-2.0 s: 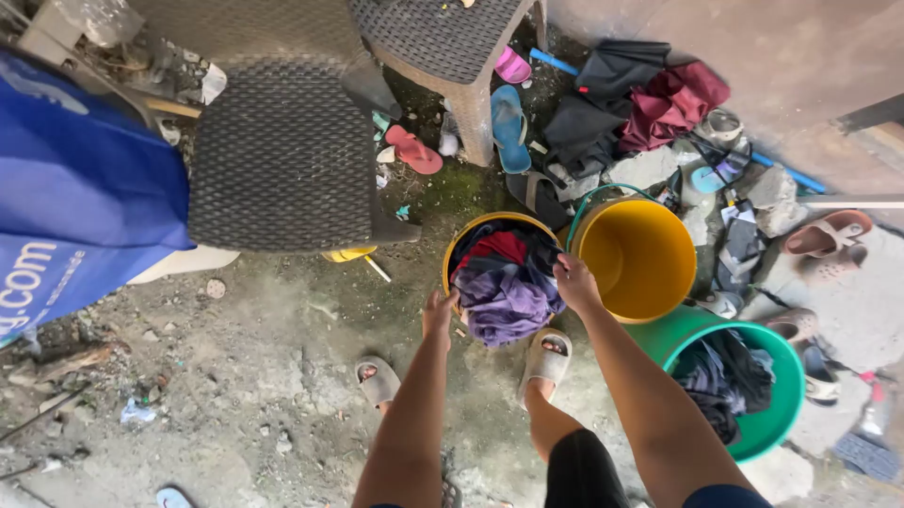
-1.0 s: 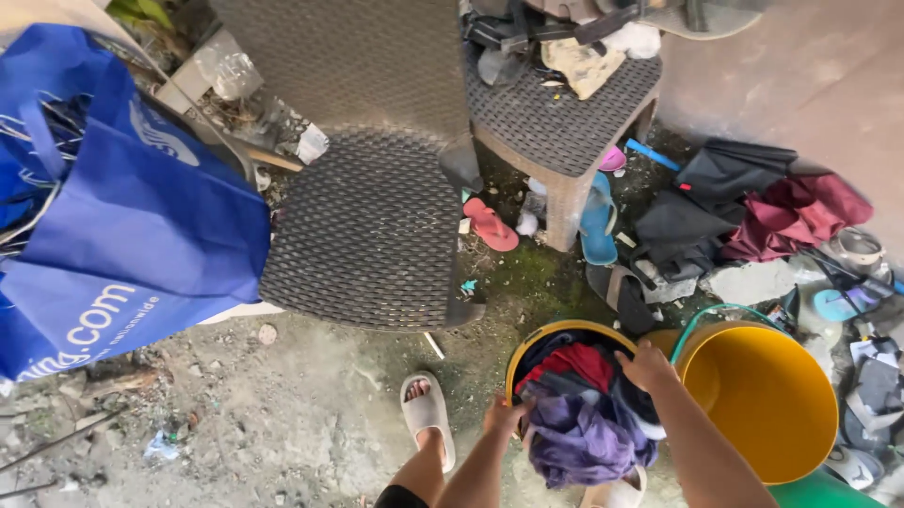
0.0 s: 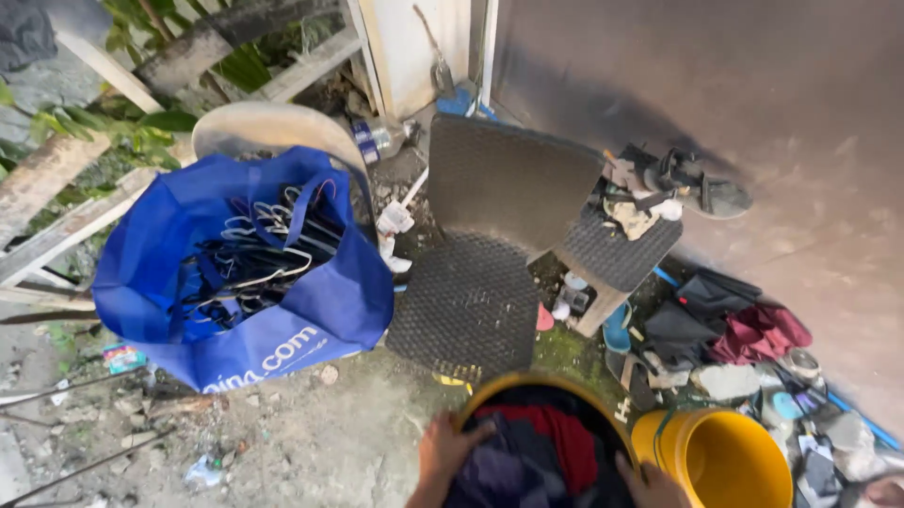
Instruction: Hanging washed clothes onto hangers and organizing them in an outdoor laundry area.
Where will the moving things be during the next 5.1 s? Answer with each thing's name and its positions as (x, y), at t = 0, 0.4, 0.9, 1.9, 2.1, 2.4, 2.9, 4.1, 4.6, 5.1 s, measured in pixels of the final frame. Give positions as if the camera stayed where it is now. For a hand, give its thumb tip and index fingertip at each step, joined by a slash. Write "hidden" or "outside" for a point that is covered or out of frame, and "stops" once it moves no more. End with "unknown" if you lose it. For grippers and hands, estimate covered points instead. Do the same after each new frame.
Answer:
yellow laundry bucket with clothes: (544, 449) (479, 312) (478, 254) (463, 272) stops
purple shirt: (506, 473) (506, 473) (506, 473) (529, 262) (528, 277) (595, 275) (629, 359) (254, 284) (230, 294) (309, 318)
tan garment: hidden hidden hidden (432, 263) (436, 273) (410, 307) stops
left hand: (493, 432)/(456, 421) (433, 283)/(399, 286) (429, 232)/(401, 252) (415, 270)/(416, 264) (447, 293)/(408, 255) (447, 288)/(459, 305) (431, 252)/(484, 259) (139, 309)/(167, 275) outside (187, 322)/(198, 309)
right hand: (615, 450)/(633, 460) (545, 305)/(565, 320) (530, 220)/(550, 235) (517, 223)/(496, 210) (511, 244)/(497, 219) (585, 304)/(570, 247) (732, 376)/(703, 335) (219, 311)/(221, 274) (311, 202)/(294, 194) (314, 273)/(322, 256)

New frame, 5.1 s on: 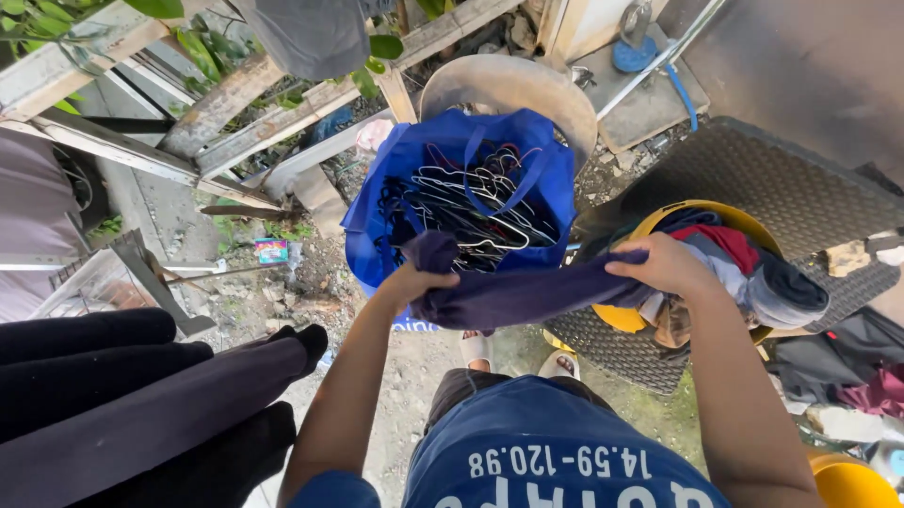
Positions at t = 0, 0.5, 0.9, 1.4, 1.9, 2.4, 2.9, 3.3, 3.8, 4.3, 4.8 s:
purple shirt: (523, 294) (496, 296) (471, 312) (476, 307) (441, 314) (437, 306) (452, 301) (454, 290) (425, 305) (435, 302) (374, 315)
white wire hanger: hidden hidden (483, 230) (494, 222) (495, 241) (512, 234) (535, 246) (519, 238) (501, 242) (505, 241) (508, 234)
black hanger: hidden hidden hidden hidden hidden (466, 221) (460, 228) (432, 231) (412, 235) hidden hidden
left hand: (456, 285)/(448, 269) (448, 299)/(435, 285) (451, 340)/(463, 310) (460, 332)/(471, 307) (462, 316)/(457, 307) (427, 250)/(427, 251) (479, 255)/(465, 264) (473, 275)/(473, 284) (416, 250)/(398, 232) (438, 250)/(430, 243) (340, 285)/(358, 285)
right hand: (611, 273)/(611, 253) (525, 242)/(535, 251) (490, 271)/(492, 255) (526, 241)/(540, 242) (462, 280)/(459, 260) (474, 263)/(498, 269) (491, 271)/(491, 261) (461, 231)/(453, 230) (449, 241)/(438, 237) (447, 226)/(448, 232) (499, 257)/(502, 246)

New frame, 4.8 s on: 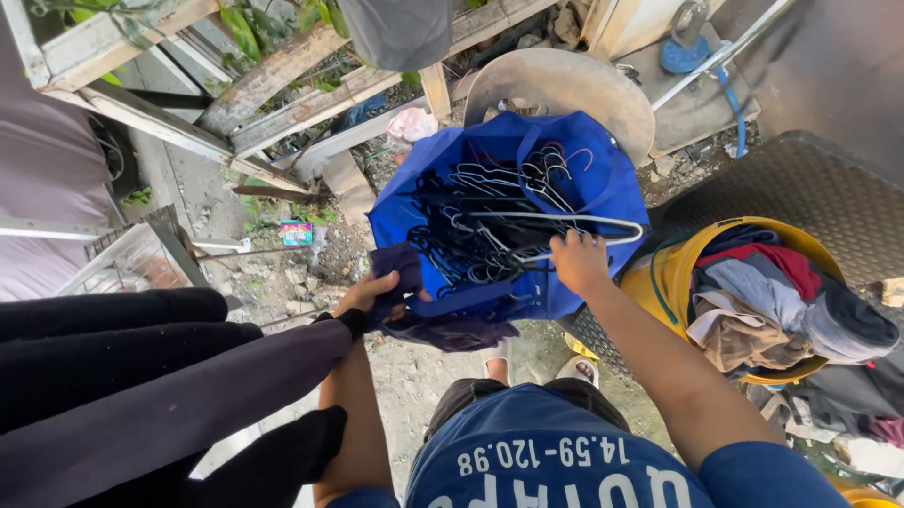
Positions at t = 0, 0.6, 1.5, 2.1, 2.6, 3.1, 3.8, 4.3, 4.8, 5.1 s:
purple shirt: (431, 310) (481, 308) (497, 290) (512, 276) (494, 278) (500, 277) (540, 263) (601, 332) (730, 347) (773, 355)
white wire hanger: (562, 234) (541, 227) (601, 203) (595, 216) (641, 198) (644, 174) (711, 228) (863, 205) outside outside
black hanger: hidden hidden (588, 231) (579, 232) (595, 228) (573, 238) (606, 256) (606, 256) hidden hidden
left hand: (400, 278)/(414, 278) (508, 335)/(503, 315) (563, 249)/(564, 236) (556, 209)/(559, 201) (521, 198)/(520, 196) (508, 200)/(516, 203) (539, 188)/(565, 193) (551, 266)/(639, 266) (785, 394)/(822, 324) (837, 412)/(881, 326)
right hand: (551, 257)/(555, 246) (519, 241)/(521, 243) (611, 200)/(609, 187) (596, 221)/(589, 209) (639, 189)/(637, 186) (721, 181)/(712, 190) (765, 231)/(751, 219) outside outside outside

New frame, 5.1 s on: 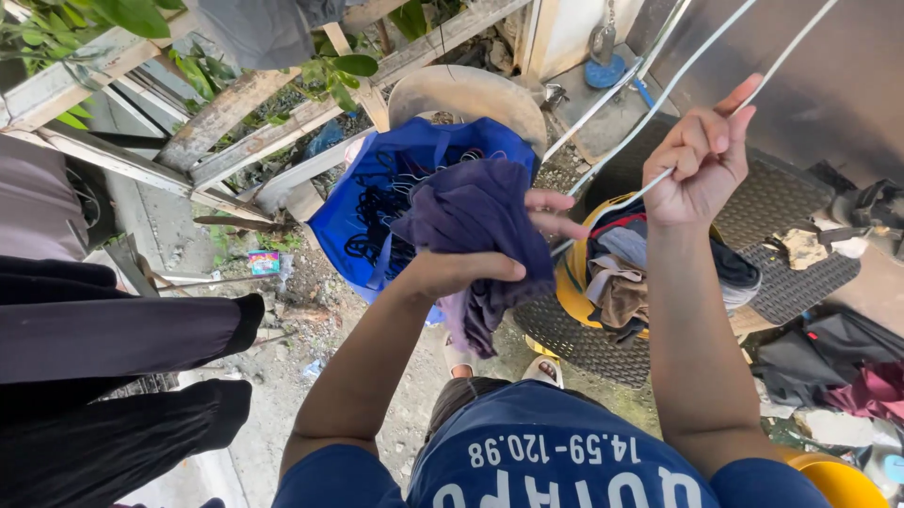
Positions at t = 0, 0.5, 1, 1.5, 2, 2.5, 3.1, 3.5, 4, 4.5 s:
yellow laundry bucket with clothes: (629, 268) (629, 268) (629, 268) (629, 268) (629, 268) (629, 268) (629, 268) (629, 268) (629, 268) (629, 287)
purple shirt: (477, 240) (474, 227) (554, 259) (560, 233) (605, 269) (585, 274) (602, 289) (587, 264) (599, 181) (624, 131)
white wire hanger: (692, 127) (602, 186) (687, 208) (702, 156) (629, 193) (622, 188) (597, 218) (600, 175) (720, 38) outside
left hand: (521, 276)/(560, 207) (464, 265)/(485, 192) (357, 300)/(448, 262) (393, 222)/(393, 181) (523, 226)/(502, 226) (518, 227)/(504, 216) (506, 256)/(497, 238) (493, 223)/(482, 206) (585, 330)/(582, 320) (581, 331)/(587, 322)
right hand: (756, 113)/(755, 92) (674, 188)/(651, 185) (715, 193)/(690, 198) (763, 149)/(739, 142) (640, 184)/(629, 189) (678, 268)/(680, 244) (717, 293)/(697, 277) (755, 258)/(754, 221) (781, 160)/(809, 186) (806, 84)/(820, 91)

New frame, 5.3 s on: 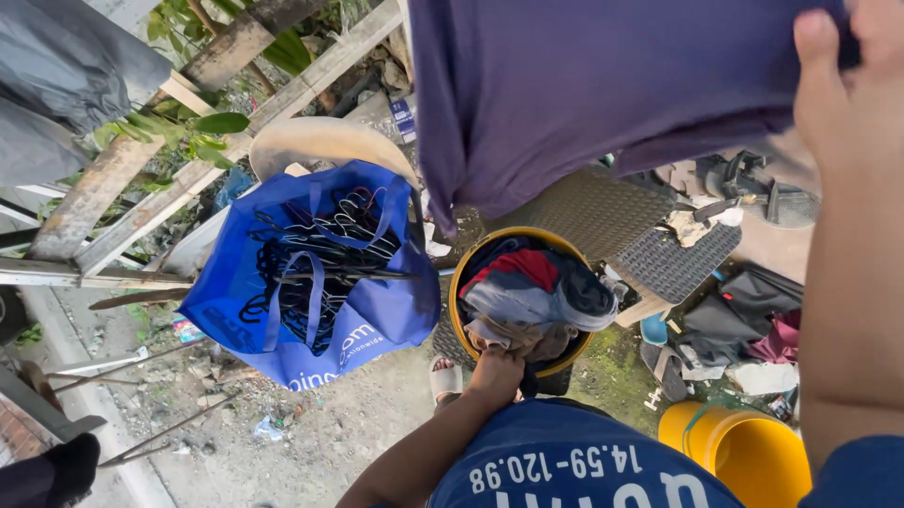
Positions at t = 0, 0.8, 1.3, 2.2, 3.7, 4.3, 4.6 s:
purple shirt: (545, 195) (652, 188) (583, 207) (551, 197) (539, 187) stops
white wire hanger: (624, 78) (733, 106) (680, 131) (604, 129) hidden hidden hidden
grey, black and red garment: (534, 289) (534, 289) (534, 289) (534, 289) (507, 258) (515, 276) (545, 316)
tan garment: (520, 339) (520, 339) (520, 339) (520, 339) (520, 339) (571, 335) (594, 343)
left hand: (513, 378)/(513, 369) (522, 219)/(477, 169) (463, 205)/(459, 212) (456, 223)/(422, 209) (492, 239)/(504, 230) (521, 272)/(532, 263) (536, 303)/(545, 289)

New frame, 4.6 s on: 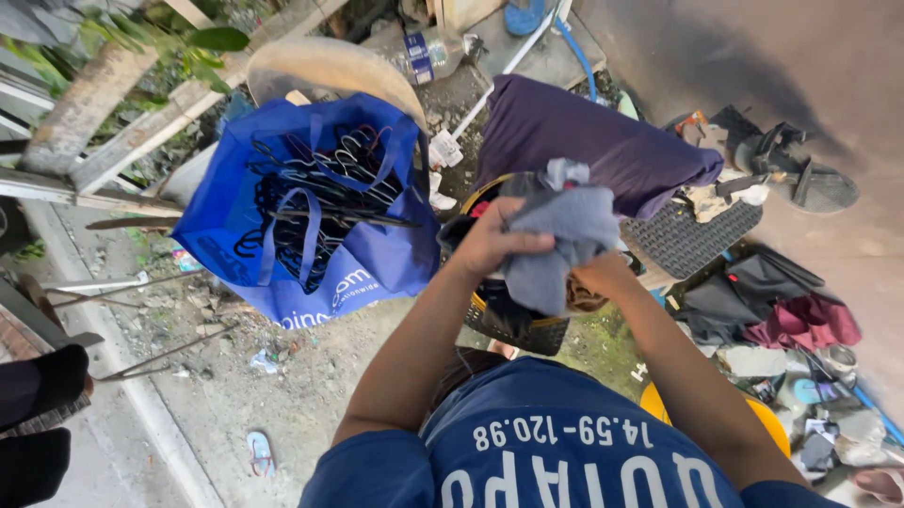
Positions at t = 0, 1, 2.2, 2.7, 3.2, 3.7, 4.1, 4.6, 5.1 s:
grey, black and red garment: (554, 237) (522, 247) (397, 252) (308, 222) (397, 238) (418, 223) (378, 207) (402, 215) (349, 228)
tan garment: (590, 289) hidden (432, 278) stops
left hand: (540, 236)/(550, 224) (464, 268)/(470, 263) (347, 237)/(363, 214) (296, 170)/(340, 158) (333, 157)/(369, 154) (456, 252)/(461, 175) (392, 136)/(402, 116) (428, 217)/(419, 71) (364, 138)/(384, 153)
right hand: (559, 273)/(556, 257) (585, 217)/(552, 202) (596, 193)/(580, 189) (423, 283)/(450, 257) (618, 186)/(610, 206) (546, 68)/(549, 97) (523, 199)/(537, 176) (536, 146)/(529, 119) (473, 266)/(491, 239)

